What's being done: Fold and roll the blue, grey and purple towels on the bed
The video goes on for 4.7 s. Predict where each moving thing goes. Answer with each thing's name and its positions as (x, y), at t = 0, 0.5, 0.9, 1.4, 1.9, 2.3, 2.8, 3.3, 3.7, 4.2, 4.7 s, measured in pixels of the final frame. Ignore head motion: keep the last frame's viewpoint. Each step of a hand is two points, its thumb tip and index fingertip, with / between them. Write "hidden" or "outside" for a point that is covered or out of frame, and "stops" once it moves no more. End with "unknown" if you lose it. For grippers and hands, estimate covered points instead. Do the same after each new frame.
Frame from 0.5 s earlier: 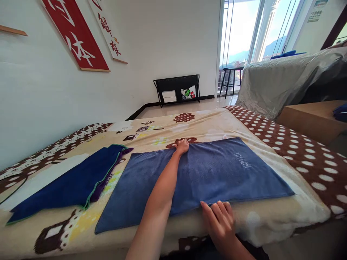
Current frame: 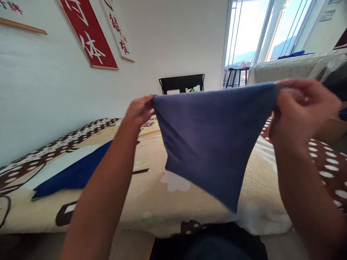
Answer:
grey-blue towel with white lettering: (211, 137) (177, 120) (174, 123) (178, 116) (187, 129) (190, 112) (197, 165) (198, 167) stops
left hand: (153, 97)/(154, 100) (107, 62)/(99, 59) (108, 75)/(106, 78) (117, 85)/(111, 77) (117, 81)/(114, 84) (143, 91)/(138, 91) (159, 195)/(160, 196) (168, 160)/(163, 166) (174, 142)/(170, 143) (171, 140)/(171, 140) (170, 139)/(168, 140)
right hand: (274, 93)/(279, 84) (252, 54)/(245, 52) (229, 66)/(231, 66) (246, 52)/(239, 64) (244, 64)/(246, 68) (236, 78)/(235, 76) (243, 179)/(244, 181) (224, 150)/(227, 154) (212, 138)/(216, 139) (213, 136)/(214, 134) (212, 135)/(213, 137)

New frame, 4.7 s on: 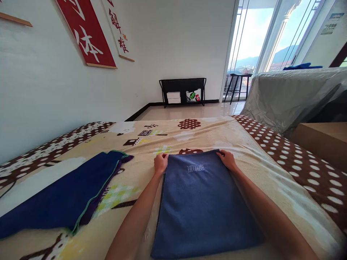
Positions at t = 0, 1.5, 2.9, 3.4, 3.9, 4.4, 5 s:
grey-blue towel with white lettering: (202, 196) (198, 196) (201, 197) (203, 200) (203, 203) (202, 204) (202, 207)
left hand: (170, 155)/(168, 157) (170, 155)/(170, 156) (180, 236)/(188, 215) outside/(169, 249) outside/(165, 253) outside/(160, 256) outside
right hand: (218, 153)/(218, 156) (214, 153)/(216, 153) (231, 235)/(222, 211) (263, 251)/(252, 236) (264, 249)/(256, 234) (269, 247)/(260, 240) (267, 249)/(256, 239)

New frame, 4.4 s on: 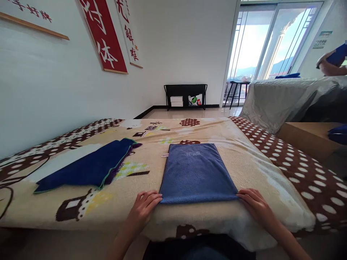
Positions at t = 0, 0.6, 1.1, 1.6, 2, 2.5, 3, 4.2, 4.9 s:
left hand: (153, 202)/(163, 200) (156, 204)/(165, 202) (158, 196)/(162, 195) (157, 193)/(161, 193) (166, 191)/(163, 196) (187, 210)/(195, 197) (184, 207)/(190, 194) (153, 203)/(156, 203) (196, 198)/(199, 188)
right hand: (243, 201)/(237, 197) (241, 202)/(234, 196) (240, 194)/(236, 189) (237, 190)/(234, 183) (235, 192)/(231, 191) (225, 196)/(215, 190) (200, 208)/(194, 191) (244, 204)/(239, 200) (205, 200)/(200, 189)

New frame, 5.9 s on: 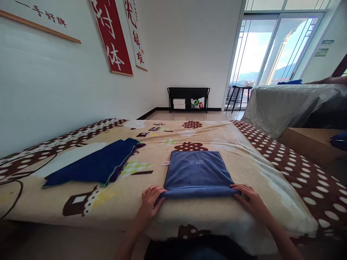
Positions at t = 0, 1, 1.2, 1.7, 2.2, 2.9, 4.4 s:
left hand: (164, 197)/(167, 193) (196, 191)/(202, 180) (194, 194)/(198, 181) (168, 195)/(176, 182) (163, 190)/(167, 188) (192, 187)/(198, 181) (163, 187)/(166, 181)
right hand: (235, 195)/(231, 190) (204, 192)/(199, 179) (205, 195)/(201, 181) (233, 194)/(224, 180) (240, 193)/(232, 188) (210, 192)/(203, 181) (234, 184)/(231, 179)

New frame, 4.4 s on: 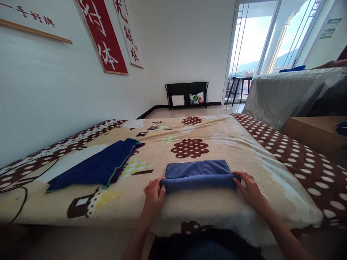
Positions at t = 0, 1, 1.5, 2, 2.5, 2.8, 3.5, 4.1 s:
grey-blue towel with white lettering: (199, 178) (198, 177) (198, 181) (198, 177) (199, 176) (198, 177) (197, 174) (221, 160)
left hand: (163, 186)/(166, 180) (167, 193)/(173, 179) (163, 187)/(164, 183) (187, 182)/(194, 173) (200, 183)/(199, 169) (194, 184)/(194, 170) (177, 183)/(177, 173) (200, 198)/(199, 189)
right hand: (235, 179)/(232, 174) (232, 185)/(224, 172) (234, 180)/(231, 175) (214, 178)/(206, 168) (211, 179)/(205, 167) (206, 182)/(201, 168) (225, 175)/(214, 166) (228, 141)/(227, 128)

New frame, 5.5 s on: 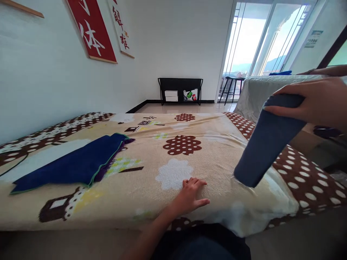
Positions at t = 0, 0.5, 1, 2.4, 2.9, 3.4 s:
grey-blue towel with white lettering: (268, 139) (292, 143) (266, 120) (249, 144) stops
dark blue towel with green trim: (77, 162) (77, 162) (77, 162) (85, 153) (158, 162) (174, 180)
left hand: (211, 204)/(209, 187) (207, 200)/(208, 193) (207, 201)/(208, 193) (78, 149)/(79, 150) (163, 139)/(162, 137) (191, 168)/(194, 166)
right hand: (269, 106)/(275, 101) (284, 106)/(303, 110) (271, 125)/(279, 117) (273, 157)/(275, 154) (216, 164)/(213, 165) (196, 181)/(192, 172)

